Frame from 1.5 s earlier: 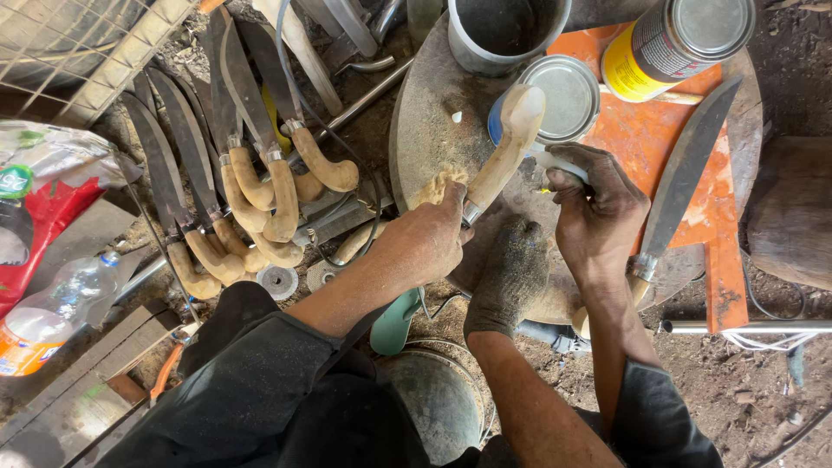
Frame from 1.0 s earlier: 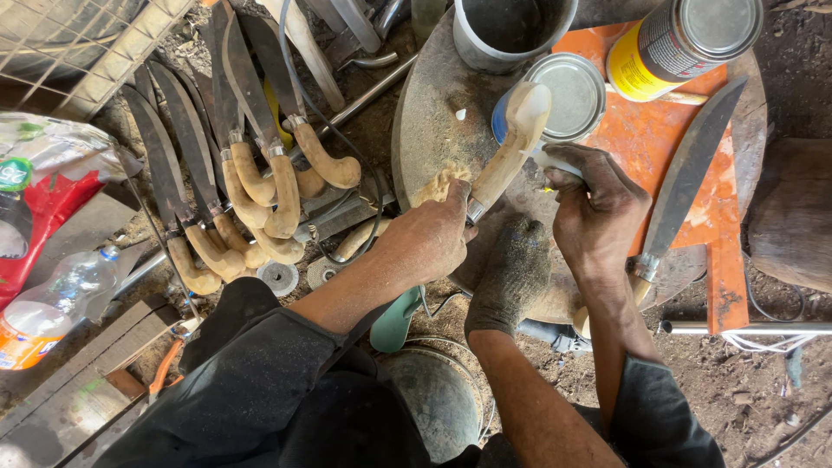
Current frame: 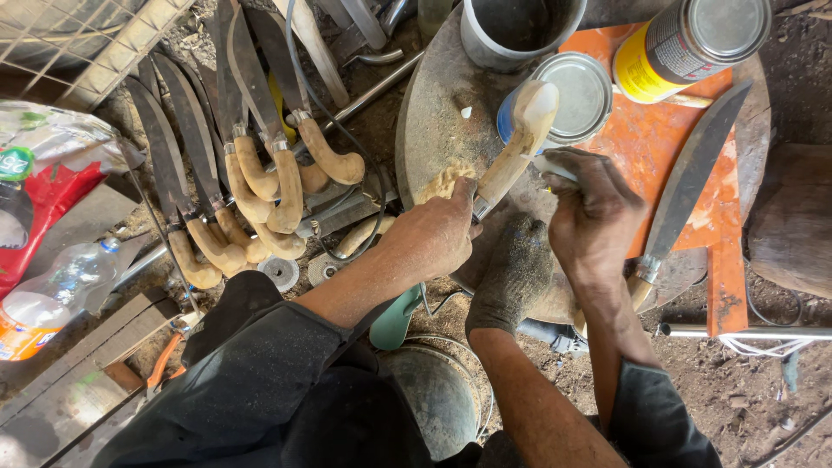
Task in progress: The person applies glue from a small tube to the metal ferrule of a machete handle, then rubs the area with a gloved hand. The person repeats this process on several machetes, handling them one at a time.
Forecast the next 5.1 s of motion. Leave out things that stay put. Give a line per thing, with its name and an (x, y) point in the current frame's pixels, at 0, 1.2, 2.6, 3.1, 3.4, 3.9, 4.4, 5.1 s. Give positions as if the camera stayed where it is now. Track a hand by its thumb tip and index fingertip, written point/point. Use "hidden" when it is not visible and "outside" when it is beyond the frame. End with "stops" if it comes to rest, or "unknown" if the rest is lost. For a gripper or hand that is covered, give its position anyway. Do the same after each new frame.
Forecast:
small white and green glue tube: (553, 168) (550, 175) (551, 186) (547, 189) (544, 188) (550, 190) (543, 193) (536, 189)
right hand: (567, 173)/(553, 155) (566, 183)/(544, 163) (561, 194)/(545, 173) (546, 189)/(536, 178) (544, 192)/(539, 179) (569, 196)/(545, 176) (561, 192)/(540, 182) (561, 200)/(537, 178)

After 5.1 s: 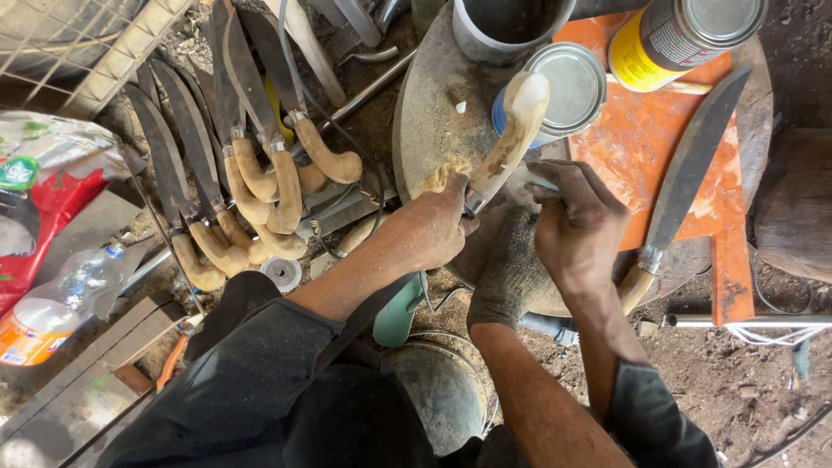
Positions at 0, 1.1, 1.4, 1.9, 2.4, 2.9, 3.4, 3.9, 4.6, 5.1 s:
machete with pale wooden handle: (473, 202) (474, 201) (477, 201) (475, 200) (471, 199) (474, 198) (472, 206) (463, 197) (429, 221) (432, 232)
small white and green glue tube: (538, 181) (529, 192) (547, 182) (548, 180) (528, 195) (546, 193) (592, 148) (529, 189) (509, 183) (509, 183)
left hand: (472, 225)/(451, 177) (479, 223)/(456, 195) (477, 225)/(454, 196) (478, 225)/(453, 194) (481, 223)/(455, 199) (478, 223)/(453, 204) (479, 229)/(460, 198) (467, 220)/(460, 206) (438, 244)/(419, 215) (438, 257)/(413, 209)
right hand: (564, 192)/(539, 169) (550, 198)/(524, 182) (566, 174)/(539, 173) (564, 178)/(541, 166) (558, 201)/(531, 186) (573, 200)/(544, 178) (581, 147)/(583, 132) (527, 201)/(529, 181) (534, 191)/(543, 145) (546, 187)/(488, 151)

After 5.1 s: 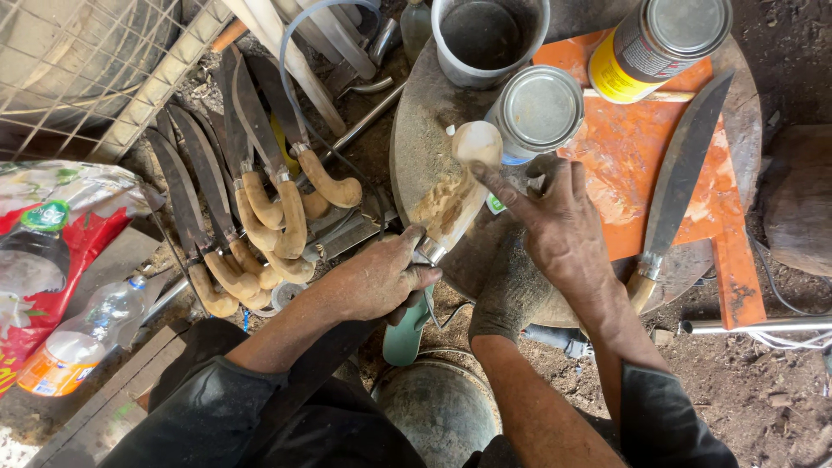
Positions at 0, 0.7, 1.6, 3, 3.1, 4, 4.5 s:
machete with pale wooden handle: (430, 250) (436, 259) (437, 244) (452, 241) (450, 240) (454, 238) (458, 236)
small white and green glue tube: (495, 203) (495, 203) (495, 203) (599, 129) (591, 130) (566, 141) (573, 142)
left hand: (436, 273)/(413, 228) (443, 284)/(422, 233) (441, 268)/(420, 227) (469, 266)/(461, 239) (466, 266)/(458, 238) (468, 261)/(446, 261) (471, 260)/(448, 265)
right hand: (537, 202)/(478, 171) (524, 219)/(491, 183) (514, 217)/(515, 176) (582, 130)/(580, 125) (574, 132)/(573, 124) (555, 147)/(559, 131) (554, 140)/(555, 135)

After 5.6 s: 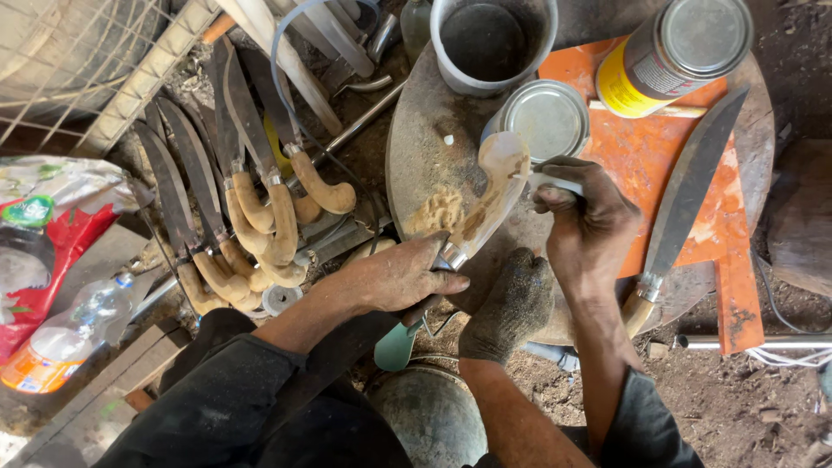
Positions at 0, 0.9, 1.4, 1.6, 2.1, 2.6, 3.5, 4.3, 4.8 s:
machete with pale wooden handle: (452, 256) (459, 250) (464, 250) (465, 249) (466, 250) (467, 250) (467, 248) (465, 246) (464, 241)
small white and green glue tube: (556, 183) (558, 190) (544, 191) (541, 191) (554, 196) (542, 199) (535, 219) (518, 238) (551, 247)
left hand: (479, 282)/(457, 235) (472, 278)/(449, 236) (466, 280)/(452, 246) (472, 277)/(455, 242) (478, 277)/(459, 239) (470, 277)/(454, 246) (473, 275)/(458, 256) (482, 275)/(457, 253) (477, 281)/(465, 280)
right hand: (543, 179)/(547, 172) (549, 184)/(549, 180) (552, 184)/(544, 180) (546, 189)/(544, 183) (549, 189)/(547, 183) (540, 192)/(540, 189) (537, 211)/(533, 209) (522, 233)/(515, 230) (546, 246)/(548, 233)

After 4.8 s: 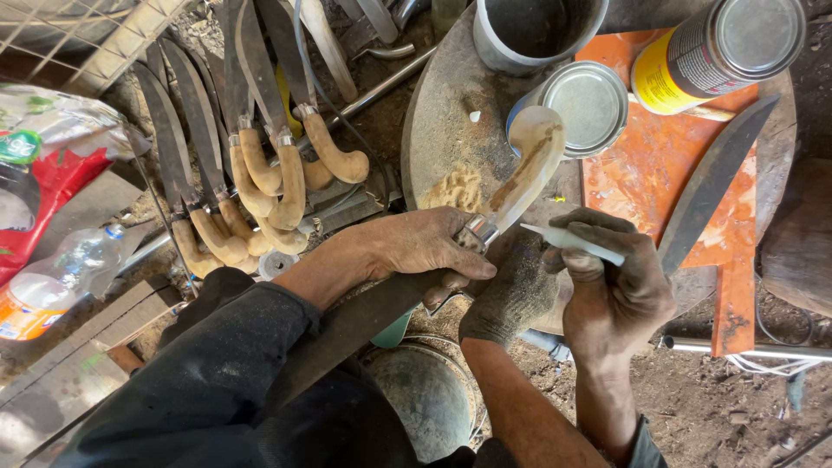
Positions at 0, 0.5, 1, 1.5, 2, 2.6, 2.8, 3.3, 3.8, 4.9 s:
machete with pale wooden handle: (480, 230) (480, 225) (476, 235) (474, 236) (465, 229) (460, 224) (467, 247) (465, 236) stops
small white and green glue tube: hidden (555, 237) hidden (570, 202) (625, 194) (558, 188) (642, 198) hidden outside outside
left hand: (490, 272)/(476, 270) (489, 268)/(466, 265) (486, 270)/(479, 273) (480, 266)/(471, 256) (474, 257)/(463, 248) (472, 254)/(450, 255) (468, 275)/(460, 269) (474, 269)/(458, 268) (477, 270)/(465, 266) (476, 268)/(468, 267)
right hand: (571, 242)/(573, 228) (538, 231)/(539, 222) (553, 210)/(549, 206) (561, 189)/(562, 186) (610, 195)/(619, 188) (535, 193)/(542, 178) (564, 191)/(571, 179) (646, 158)/(655, 152) (603, 133)/(616, 134) (587, 146)/(595, 148)

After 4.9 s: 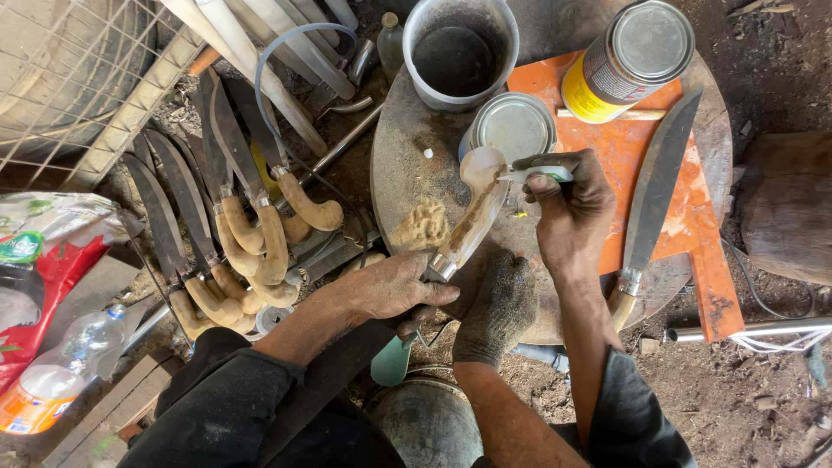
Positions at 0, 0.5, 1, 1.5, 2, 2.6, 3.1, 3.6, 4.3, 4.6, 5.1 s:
machete with pale wooden handle: (442, 266) (443, 265) (437, 254) (418, 240) (415, 239) (417, 241) (421, 248) (433, 255) stops
small white and green glue tube: (541, 174) (536, 180) (555, 190) (498, 192) (464, 215) (464, 215) (464, 215) (464, 215) hidden hidden hidden
left hand: (455, 292)/(449, 293) (457, 292)/(447, 291) (444, 284)/(445, 268) (437, 264)/(416, 272) (433, 265)/(409, 276) (432, 266)/(412, 272) (435, 274)/(420, 276) (447, 284)/(430, 288) (450, 283)/(439, 287) stops
right hand: (532, 169)/(540, 169) (531, 171)/(542, 171) (574, 189)/(584, 182) (502, 205)/(508, 196) (507, 207)/(519, 198) (481, 212)/(465, 204) (479, 213)/(468, 206) (492, 157)/(494, 148) (479, 194)/(488, 150) (474, 225)/(465, 188) (478, 218)/(462, 187)

